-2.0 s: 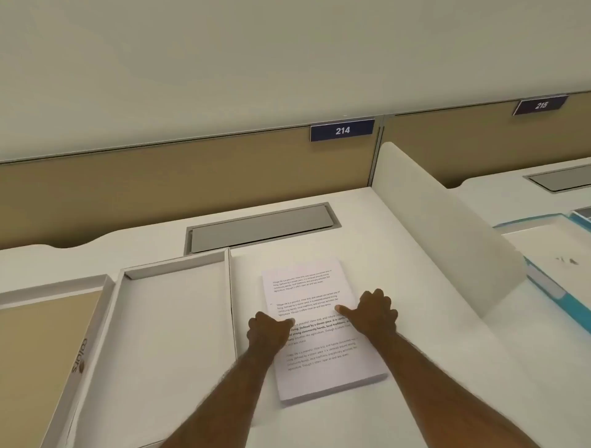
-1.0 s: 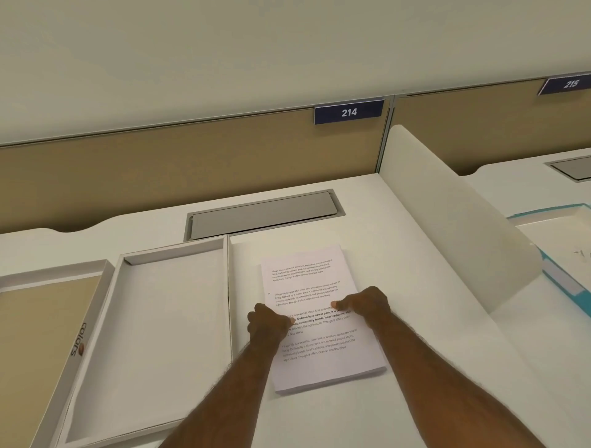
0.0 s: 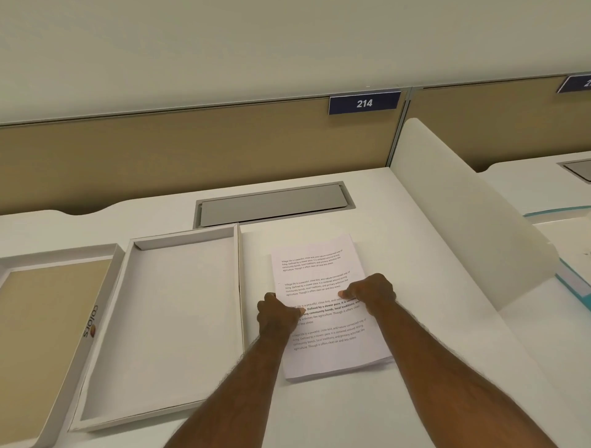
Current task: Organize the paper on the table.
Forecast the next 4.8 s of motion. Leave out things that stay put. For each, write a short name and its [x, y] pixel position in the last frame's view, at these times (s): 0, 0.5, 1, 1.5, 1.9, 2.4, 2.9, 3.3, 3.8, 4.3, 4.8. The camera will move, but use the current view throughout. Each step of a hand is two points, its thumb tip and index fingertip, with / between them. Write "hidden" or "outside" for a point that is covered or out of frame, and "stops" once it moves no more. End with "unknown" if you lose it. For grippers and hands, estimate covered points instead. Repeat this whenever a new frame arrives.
stack of printed paper: [326, 302] [326, 302] [328, 303] [327, 300] [321, 310] [329, 263] [337, 259] stops
left hand: [306, 309]/[279, 300] [306, 309]/[279, 300] [306, 309]/[279, 300] [305, 311]/[278, 303] [302, 312]/[276, 302] [306, 264]/[287, 249] [304, 266]/[290, 247] [301, 269]/[290, 254] [301, 262]/[293, 252] [300, 269]/[292, 258] [295, 195]/[296, 215]
right hand: [335, 294]/[360, 292] [334, 297]/[351, 294] [346, 291]/[357, 291] [348, 294]/[356, 280] [344, 294]/[350, 285] [363, 262]/[376, 250] [364, 265]/[378, 249] [365, 266]/[376, 256] [365, 267]/[379, 258] [365, 275]/[379, 265] [379, 214]/[391, 213]

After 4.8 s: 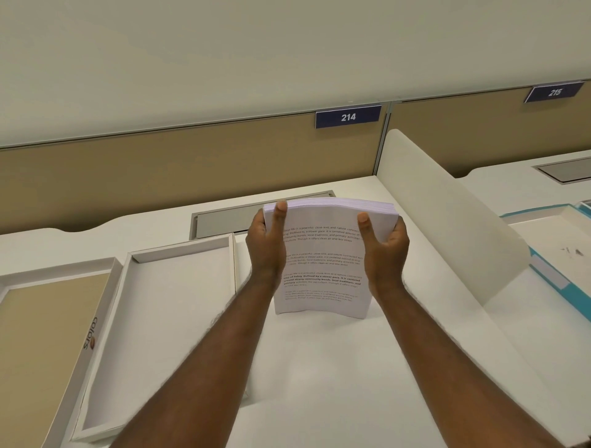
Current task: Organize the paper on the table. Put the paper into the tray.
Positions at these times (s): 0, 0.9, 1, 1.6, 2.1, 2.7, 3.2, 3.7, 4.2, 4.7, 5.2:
stack of printed paper: [326, 260] [326, 255] [327, 253] [266, 235] [173, 297] [169, 316] [173, 318] [170, 319] [169, 322] [168, 321] [122, 340]
left hand: [285, 201]/[287, 219] [291, 259]/[285, 250] [291, 258]/[284, 249] [234, 237]/[224, 227] [146, 289]/[146, 284] [146, 309]/[137, 307] [148, 315]/[136, 312] [147, 319]/[132, 300] [146, 321]/[138, 304] [148, 319]/[132, 301] [105, 291]/[87, 270]
right hand: [362, 215]/[373, 215] [352, 261]/[367, 248] [353, 261]/[368, 248] [301, 230]/[319, 212] [201, 275]/[217, 262] [193, 298]/[212, 287] [197, 300]/[216, 290] [198, 302]/[222, 283] [202, 302]/[225, 284] [194, 306]/[222, 282] [154, 282]/[167, 254]

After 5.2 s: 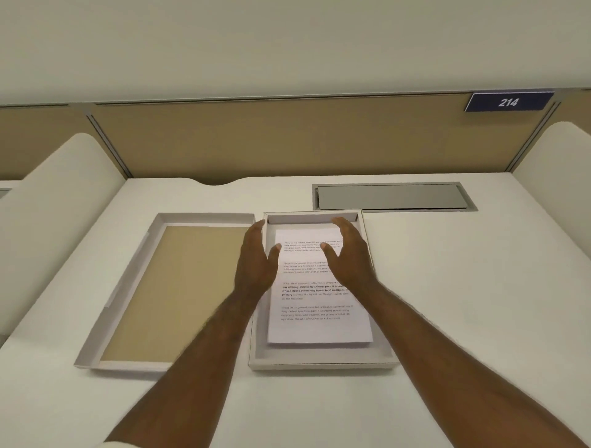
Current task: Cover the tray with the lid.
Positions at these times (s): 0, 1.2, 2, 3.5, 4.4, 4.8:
green and white box lid with tan inside: [177, 286] [186, 288] [168, 138] [292, 171] [316, 257] [318, 268]
left hand: [278, 243]/[262, 222] [96, 327]/[106, 320] [113, 218]/[115, 220] [221, 197]/[236, 203] [259, 259]/[256, 256] [259, 278]/[253, 272]
right hand: [324, 244]/[334, 219] [238, 311]/[232, 305] [220, 179]/[233, 160] [358, 183]/[350, 165] [367, 235]/[373, 232] [369, 251]/[375, 247]

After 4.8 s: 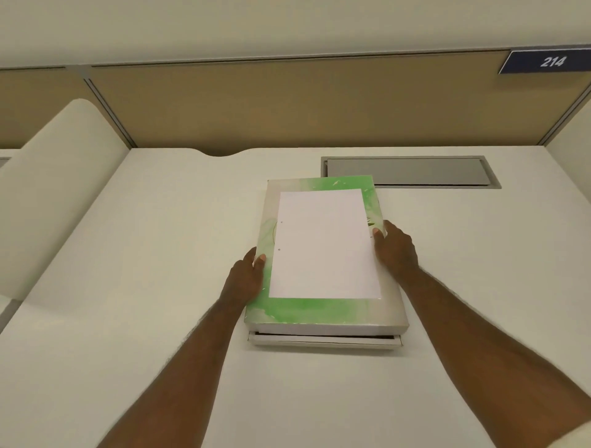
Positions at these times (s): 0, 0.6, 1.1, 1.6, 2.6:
green and white box lid with tan inside: [323, 246] [325, 257] [325, 259] stops
left hand: [260, 255]/[256, 248] [261, 265]/[251, 249] [262, 266]/[255, 249] [263, 266]/[255, 248] [309, 247]/[304, 223]
right hand: [378, 230]/[385, 226] [376, 248]/[383, 233] [375, 254]/[382, 239] [373, 257]/[380, 241] [332, 246]/[340, 223]

